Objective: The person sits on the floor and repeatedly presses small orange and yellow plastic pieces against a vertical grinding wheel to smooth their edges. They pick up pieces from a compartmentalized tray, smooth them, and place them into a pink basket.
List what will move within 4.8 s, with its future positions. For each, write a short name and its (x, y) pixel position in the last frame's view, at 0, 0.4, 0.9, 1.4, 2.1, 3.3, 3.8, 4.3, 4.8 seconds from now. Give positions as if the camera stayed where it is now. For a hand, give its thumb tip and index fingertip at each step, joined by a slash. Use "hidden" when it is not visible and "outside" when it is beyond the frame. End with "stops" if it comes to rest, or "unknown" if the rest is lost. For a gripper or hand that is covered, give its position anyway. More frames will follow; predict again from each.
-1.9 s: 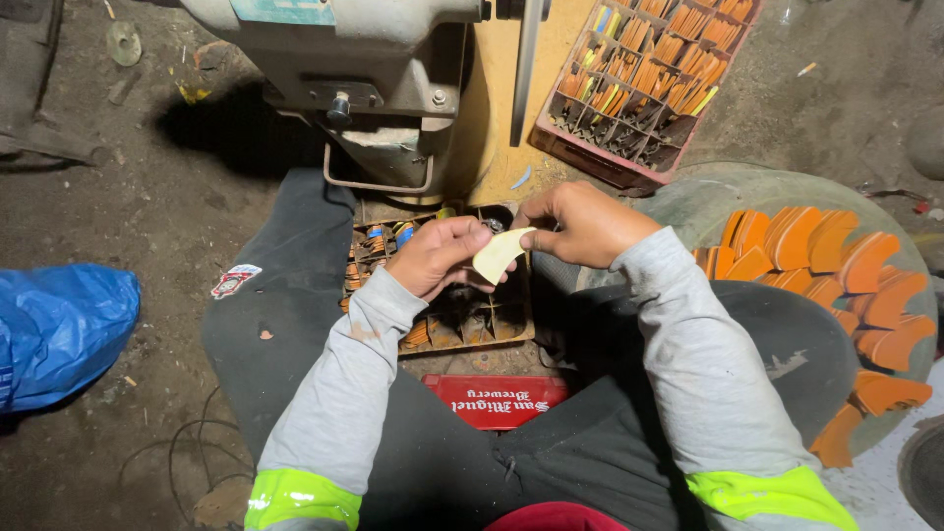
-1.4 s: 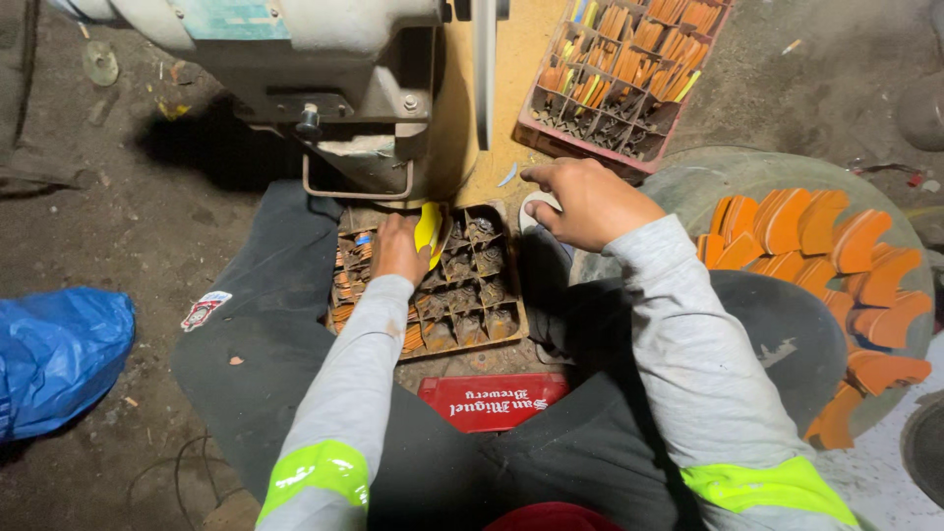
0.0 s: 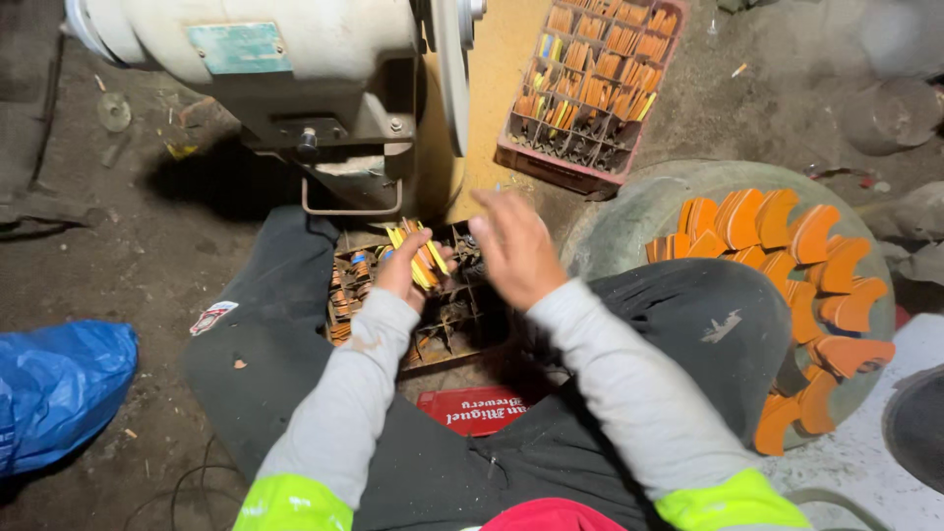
stack of yellow and orange plastic pieces: (419, 255) (468, 295) (478, 307) (470, 287) (536, 193) hidden hidden (563, 124) (563, 124)
left hand: (425, 234)/(434, 242) (485, 324)/(487, 312) (500, 342)/(495, 326) (470, 305)/(466, 296) (488, 287)/(448, 239) (487, 336)/(481, 321) (480, 336)/(475, 308) (483, 320)/(487, 315) (455, 323)/(446, 303)
right hand: (478, 228)/(476, 202) (487, 267)/(477, 233) (466, 298)/(459, 282) (464, 292)/(483, 240) (537, 191)/(563, 172) (577, 112)/(618, 99) (572, 133)/(590, 131) (565, 99)/(590, 69) (624, 22)/(640, 6)

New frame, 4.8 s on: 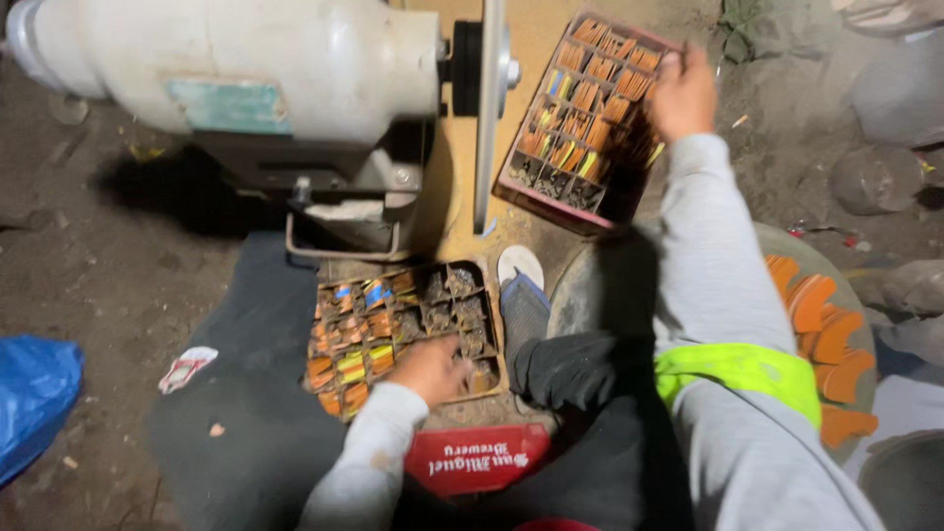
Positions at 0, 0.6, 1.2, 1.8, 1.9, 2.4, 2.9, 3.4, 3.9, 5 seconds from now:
left hand: (469, 361)/(459, 336) (405, 288)/(403, 273) (412, 281)/(410, 266) (410, 281)/(408, 272) (407, 283)/(408, 272) (414, 290)/(407, 264) (401, 292)/(399, 275) (412, 296)/(409, 272) (411, 292)/(407, 271) (406, 289)/(396, 259)
right hand: (672, 53)/(691, 34) (480, 385)/(493, 367) (471, 365)/(477, 345) (470, 362)/(473, 336) (471, 361)/(473, 336) (473, 351)/(472, 328) (402, 259)/(413, 255) (449, 273)/(440, 271) (454, 277)/(445, 274) (448, 287)/(444, 266)

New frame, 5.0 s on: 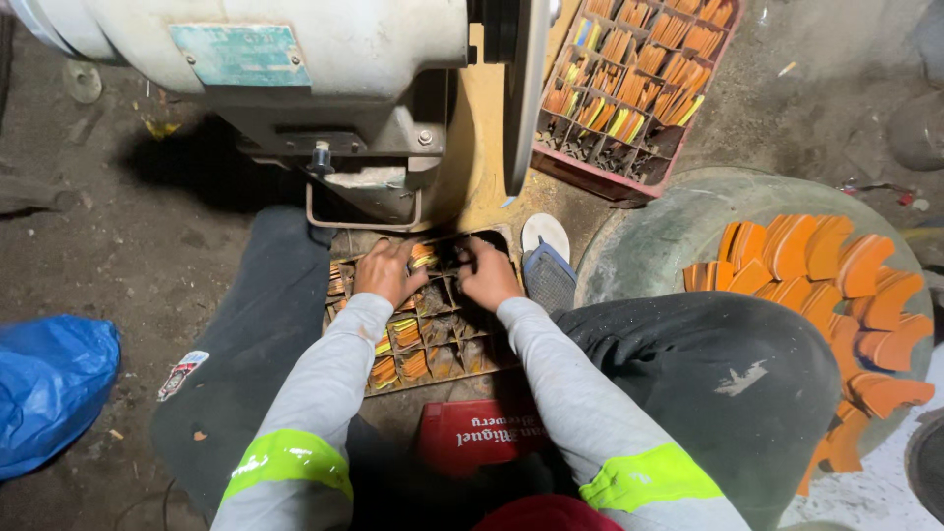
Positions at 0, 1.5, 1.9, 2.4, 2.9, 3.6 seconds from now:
stack of mostly orange plastic pieces: (422, 257) (369, 325) (416, 328) (452, 325) (450, 297) (490, 257)
left hand: (422, 269)/(412, 238) (373, 282)/(387, 278) (413, 270)/(427, 273) (448, 273)/(453, 277) (442, 247)/(441, 247) (461, 275)/(451, 267)
right hand: (465, 266)/(461, 244) (434, 270)/(437, 270) (430, 304)/(423, 294) (452, 354)/(482, 343) (449, 335)/(487, 319) (488, 287)/(496, 268)

